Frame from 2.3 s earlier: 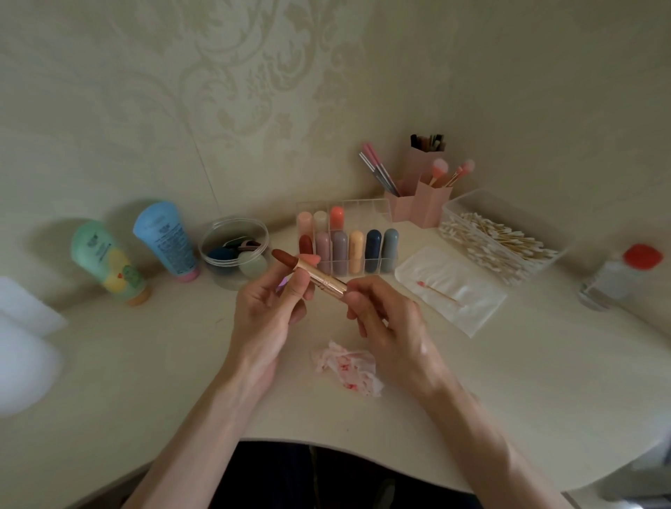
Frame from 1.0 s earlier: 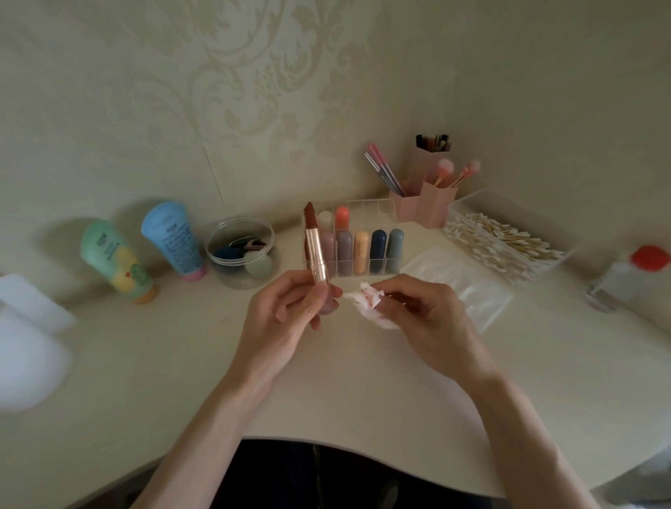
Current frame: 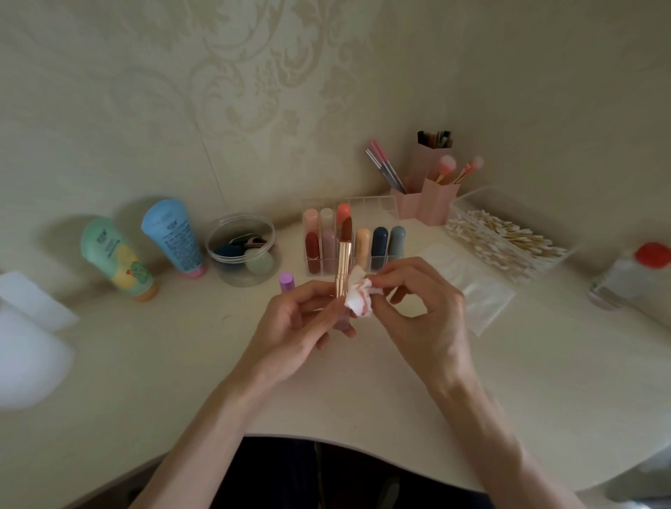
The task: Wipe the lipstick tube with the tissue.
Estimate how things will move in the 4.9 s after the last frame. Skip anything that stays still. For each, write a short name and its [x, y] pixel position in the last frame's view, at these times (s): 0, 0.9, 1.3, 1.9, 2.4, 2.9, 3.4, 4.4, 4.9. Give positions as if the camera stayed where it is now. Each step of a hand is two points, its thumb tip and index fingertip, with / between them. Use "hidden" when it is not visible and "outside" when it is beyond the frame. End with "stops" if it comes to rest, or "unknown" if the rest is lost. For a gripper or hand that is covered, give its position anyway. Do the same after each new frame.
left hand: [343, 302]/[352, 294] [344, 306]/[357, 295] [339, 303]/[355, 289] [343, 308]/[346, 302] [334, 297]/[345, 314] [335, 299]/[356, 311] [333, 298]/[333, 295] [332, 293]/[345, 300] [323, 289]/[341, 302]
right hand: [370, 294]/[372, 288] [353, 298]/[360, 293] [352, 299]/[352, 287] [353, 300]/[353, 286] [354, 298]/[354, 286] [354, 297]/[355, 286] [353, 300]/[349, 287] [358, 297]/[359, 289] [352, 299]/[353, 292]

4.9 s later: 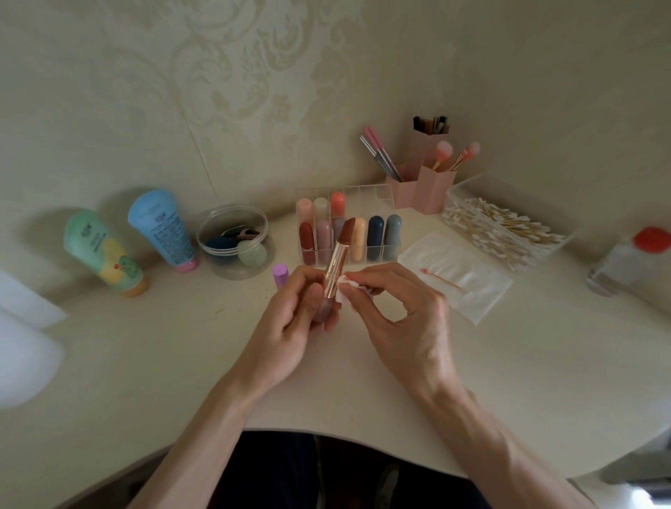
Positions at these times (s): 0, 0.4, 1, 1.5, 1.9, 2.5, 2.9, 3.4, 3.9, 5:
left hand: [318, 281]/[336, 293] [326, 287]/[337, 305] [321, 285]/[341, 280] [335, 300]/[344, 283] [334, 296]/[336, 287] [338, 303]/[342, 284] [333, 296]/[347, 282] [335, 303]/[336, 293] [338, 305]/[341, 287] [328, 298]/[344, 303]

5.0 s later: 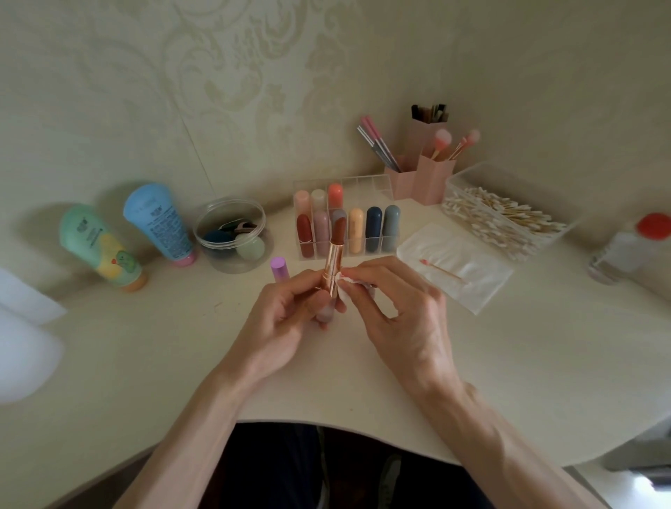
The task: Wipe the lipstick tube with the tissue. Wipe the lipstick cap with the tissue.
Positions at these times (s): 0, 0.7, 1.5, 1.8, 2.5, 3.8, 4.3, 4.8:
rose-gold lipstick with brown-red bullet: [332, 268] [343, 245] [361, 235] stops
purple lipstick cap: [280, 269] [280, 269] [280, 269] [280, 269] [284, 272] [299, 281] [305, 285] [316, 283]
crumpled stained tissue: [345, 280] [398, 264] [399, 284] [393, 290] [341, 324] [349, 298] [354, 297] [363, 291]
left hand: [326, 290]/[342, 295] [355, 272]/[350, 254] [366, 266]/[354, 242] [357, 276]/[347, 249] [283, 273]/[276, 262] [292, 283]/[300, 275] [300, 291]/[299, 279] [314, 278]/[312, 266]
right hand: [351, 283]/[350, 276] [393, 265]/[392, 261] [387, 278]/[388, 277] [386, 291]/[382, 279] [348, 343]/[313, 293] [322, 315]/[328, 284] [327, 300]/[325, 295] [335, 292]/[337, 306]

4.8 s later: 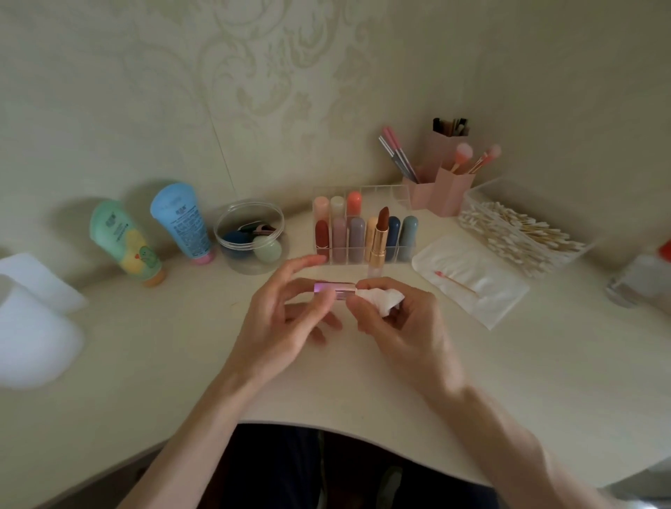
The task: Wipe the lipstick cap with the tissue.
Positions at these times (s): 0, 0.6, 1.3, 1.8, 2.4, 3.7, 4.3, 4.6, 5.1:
purple lipstick cap: [334, 290] [326, 296] [328, 295] [327, 300] [327, 293] [327, 300] [315, 287] [292, 283] [294, 281]
crumpled stained tissue: [380, 300] [372, 306] [375, 305] [375, 306] [375, 304] [379, 302] [390, 291] [382, 295] [371, 303]
left hand: [332, 284]/[330, 272] [329, 297]/[336, 292] [328, 303]/[331, 287] [327, 301]/[335, 296] [330, 296]/[338, 288] [329, 307]/[339, 287] [320, 302]/[321, 272] [300, 290]/[305, 270] [295, 276]/[299, 276]
right hand: [352, 300]/[354, 313] [347, 306]/[345, 305] [349, 309]/[346, 307] [349, 310]/[349, 323] [348, 311]/[350, 315] [351, 310]/[353, 324] [370, 296]/[361, 293] [376, 289]/[360, 288] [363, 307]/[364, 296]

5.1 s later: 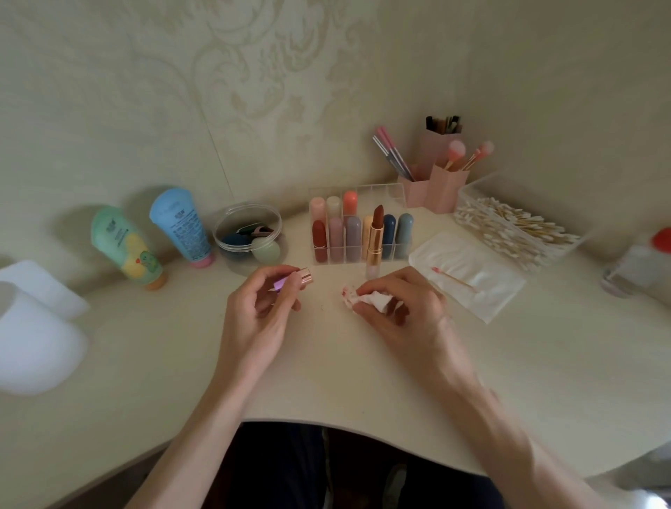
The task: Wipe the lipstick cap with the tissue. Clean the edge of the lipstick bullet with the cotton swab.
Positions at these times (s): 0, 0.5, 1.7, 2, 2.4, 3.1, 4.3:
rose-gold lipstick with brown-red bullet: [375, 242] [375, 242] [374, 243] [352, 233] [348, 259] [358, 268] [356, 265]
crumpled stained tissue: [369, 300] [385, 318] stops
stained cotton swab: [453, 278] [453, 278] [451, 271] [410, 254] [385, 272] [377, 278] [375, 281]
left hand: [294, 276]/[297, 276] [296, 287]/[296, 278] [382, 267]/[371, 258] [367, 269]/[365, 263] [360, 296]/[369, 284] [366, 306]/[374, 299] [351, 291]/[366, 298]
right hand: [361, 305]/[361, 294] [375, 295]/[375, 280] [466, 278]/[465, 276] [428, 266]/[409, 251] [389, 275]/[382, 277] [378, 283]/[373, 279] [378, 279]/[366, 274]

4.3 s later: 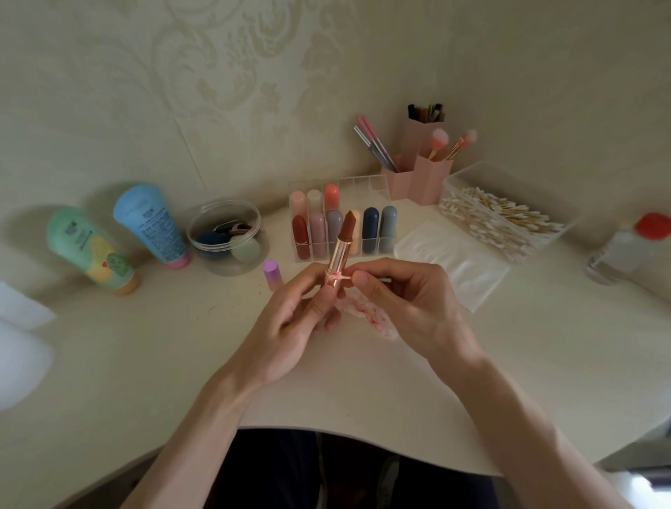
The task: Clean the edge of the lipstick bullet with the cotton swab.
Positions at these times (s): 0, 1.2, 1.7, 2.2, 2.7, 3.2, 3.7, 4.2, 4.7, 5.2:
left hand: [334, 288]/[349, 295] [334, 295]/[333, 282] [338, 298]/[346, 279] [342, 303]/[340, 283] [347, 310]/[338, 281] [335, 295]/[338, 278] [330, 290]/[336, 268] [338, 304]/[331, 282] [338, 303]/[335, 272] [336, 300]/[341, 278]
right hand: [361, 275]/[348, 271] [358, 278]/[349, 273] [356, 283]/[347, 279] [354, 287]/[347, 286] stops

